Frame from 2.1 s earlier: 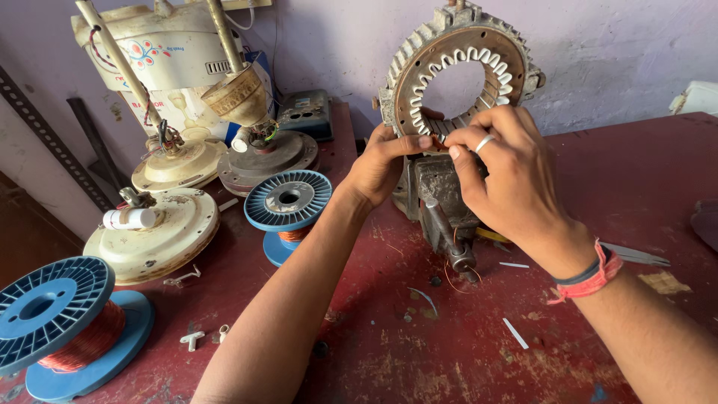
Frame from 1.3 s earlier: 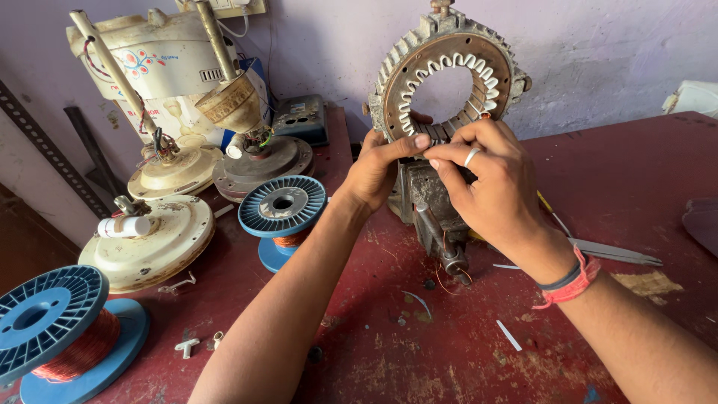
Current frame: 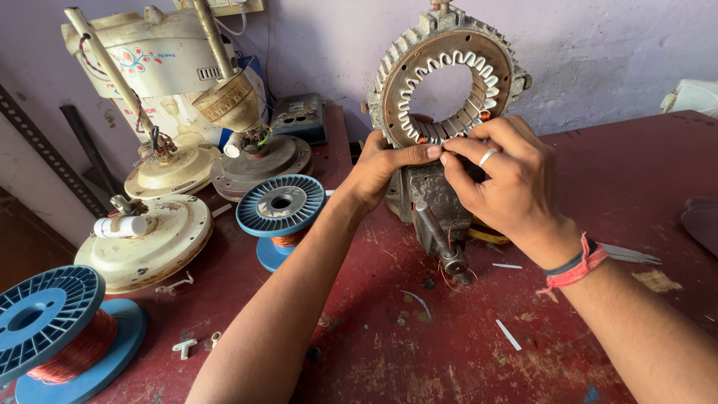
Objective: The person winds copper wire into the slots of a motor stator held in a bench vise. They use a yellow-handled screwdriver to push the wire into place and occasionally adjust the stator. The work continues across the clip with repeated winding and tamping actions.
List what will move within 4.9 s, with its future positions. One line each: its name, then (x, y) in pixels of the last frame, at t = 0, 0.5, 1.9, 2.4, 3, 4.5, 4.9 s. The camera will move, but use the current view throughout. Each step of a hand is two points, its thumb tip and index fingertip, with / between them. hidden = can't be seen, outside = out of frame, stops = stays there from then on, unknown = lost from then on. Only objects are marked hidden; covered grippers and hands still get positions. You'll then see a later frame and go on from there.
thin copper wire strand: (449, 240) (448, 242) (384, 261) (375, 286) (371, 288) (409, 276) (417, 276)
left hand: (434, 152)/(435, 135) (430, 154)/(428, 135) (431, 153)/(430, 135) (429, 145)/(421, 108) (434, 149)/(426, 114) (394, 161)/(414, 124) (419, 190)/(446, 171)
right hand: (446, 154)/(451, 143) (448, 160)/(450, 146) (423, 258)/(427, 257) (444, 176)/(442, 162) (454, 177)/(454, 176) (414, 326)/(424, 325) (435, 320)/(440, 317)

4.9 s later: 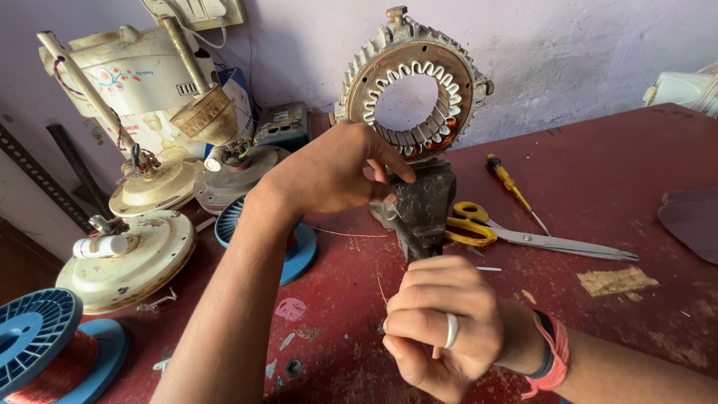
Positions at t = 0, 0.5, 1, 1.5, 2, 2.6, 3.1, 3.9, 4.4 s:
thin copper wire strand: (380, 286) (407, 186) (346, 249) (336, 247) (330, 241) (351, 247) (330, 240) (324, 257) (349, 271)
left hand: (385, 198)/(411, 177) (403, 182)/(415, 170) (354, 148)/(351, 131) (389, 154)/(383, 135) (398, 148)/(381, 128) (278, 68)/(350, 79) (303, 54)/(389, 77) (320, 63)/(383, 83) (308, 69)/(381, 88)
right hand: (393, 331)/(396, 329) (439, 198)/(431, 172) (439, 172)/(440, 151) (439, 170)/(443, 151) (436, 172)/(439, 149) (415, 164)/(428, 128) (404, 153)/(419, 111) (393, 172)/(396, 165) (396, 169)/(399, 165)

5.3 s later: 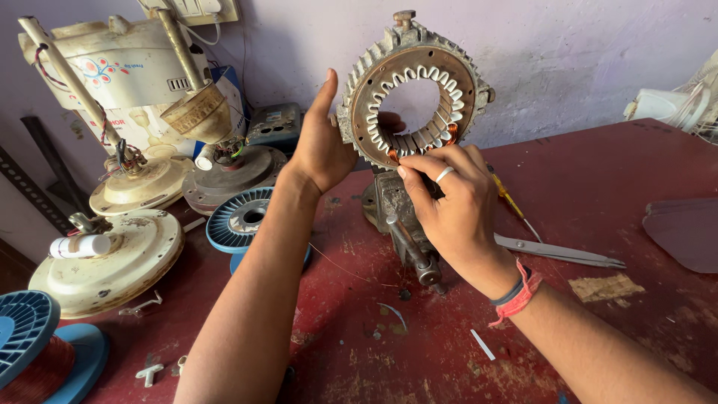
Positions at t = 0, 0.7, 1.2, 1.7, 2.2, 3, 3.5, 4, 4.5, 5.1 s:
thin copper wire strand: (348, 270) (346, 268) (347, 268) (355, 270) (355, 269) (368, 267) (361, 274) (342, 243) (379, 199) (380, 194)
left hand: (330, 74)/(390, 99) (342, 150)/(373, 125) (389, 163)/(391, 121) (400, 158)/(394, 131) (405, 166)/(402, 140) (405, 165)/(401, 142) (405, 166)/(403, 146) (393, 146)/(389, 125) (392, 148)/(393, 139) (402, 160)/(398, 147)
right hand: (403, 170)/(407, 161) (404, 175)/(404, 161) (408, 178)/(402, 161) (415, 180)/(411, 161) (428, 175)/(424, 155) (416, 205)/(419, 212) (367, 314)/(393, 305) (458, 156)/(492, 127) (414, 154)/(446, 120) (416, 160)/(444, 125)

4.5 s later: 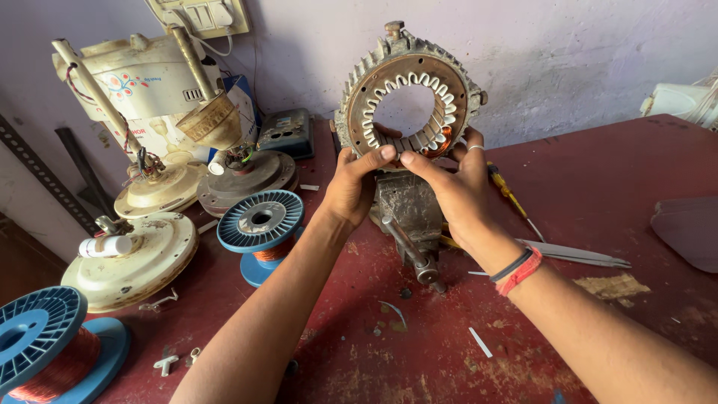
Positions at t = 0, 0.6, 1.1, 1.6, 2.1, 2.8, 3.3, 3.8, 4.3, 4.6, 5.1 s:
yellow-handled screwdriver: (509, 196) (509, 196) (509, 195) (554, 103) (534, 184) (521, 172) (525, 172) (542, 161) (484, 230) (482, 235) (459, 241)
left hand: (389, 153)/(392, 144) (399, 164)/(397, 151) stops
right hand: (409, 159)/(443, 124) (412, 164)/(441, 129) (494, 169)/(522, 158) (540, 131)/(545, 130) (467, 166)/(476, 156) (458, 161)/(470, 157) (459, 160)/(473, 155) (459, 154)/(472, 154) (437, 179)/(455, 180) (436, 180)/(453, 179) (429, 185)/(431, 175)

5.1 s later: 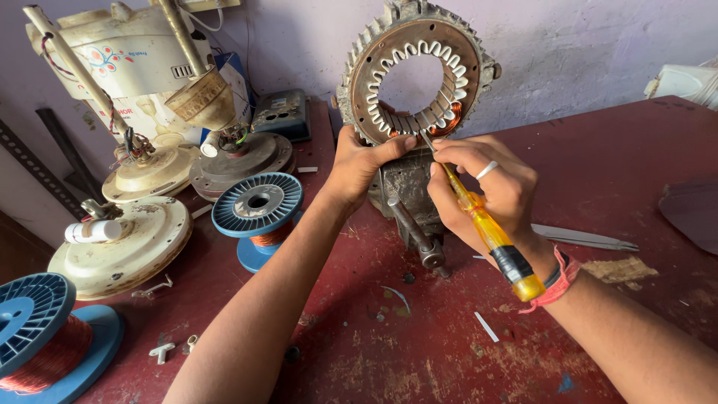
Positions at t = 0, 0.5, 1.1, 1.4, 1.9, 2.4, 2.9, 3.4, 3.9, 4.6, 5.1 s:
yellow-handled screwdriver: (482, 220) (467, 201) (490, 221) (499, 218) (510, 208) (472, 221) (461, 204) (493, 234) (490, 221) (460, 232) (441, 229)
left hand: (410, 142)/(407, 128) (411, 140)/(404, 126) (410, 139)/(392, 120) (411, 141)/(401, 127) (409, 141)/(398, 122) (410, 141)/(402, 115) (409, 144)/(402, 116) (400, 143)/(398, 127) stops
right hand: (438, 164)/(441, 154) (426, 155)/(432, 147) (443, 167)/(452, 156) (445, 160)/(458, 157) (447, 160)/(455, 156) (434, 165)/(443, 155) (426, 155)/(436, 153) (443, 165)/(454, 162) (427, 165)/(436, 160) (412, 165)/(425, 164) (401, 164)/(413, 165)

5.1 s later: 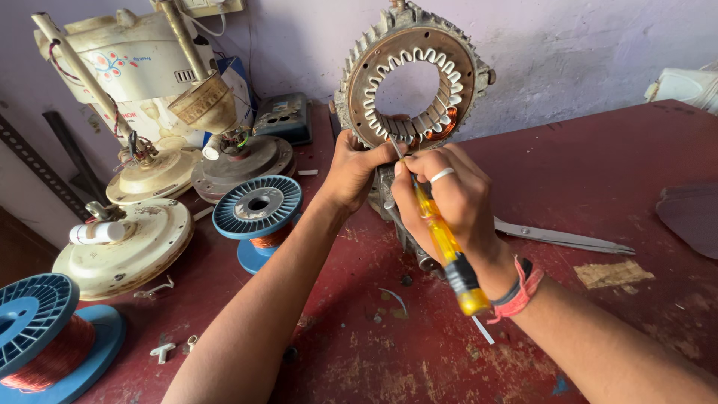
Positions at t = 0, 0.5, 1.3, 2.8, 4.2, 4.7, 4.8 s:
yellow-handled screwdriver: (439, 230) (420, 210) (424, 226) (428, 209) (425, 221) (507, 192) (525, 178)
left hand: (400, 148)/(401, 133) (396, 147)/(387, 125) (398, 148)/(398, 132) stops
right hand: (400, 167)/(411, 167) (388, 154)/(402, 154) (393, 165)/(410, 168) (393, 153)/(402, 160) (390, 157)/(401, 165) (446, 133)/(453, 121) (451, 131)/(457, 120)

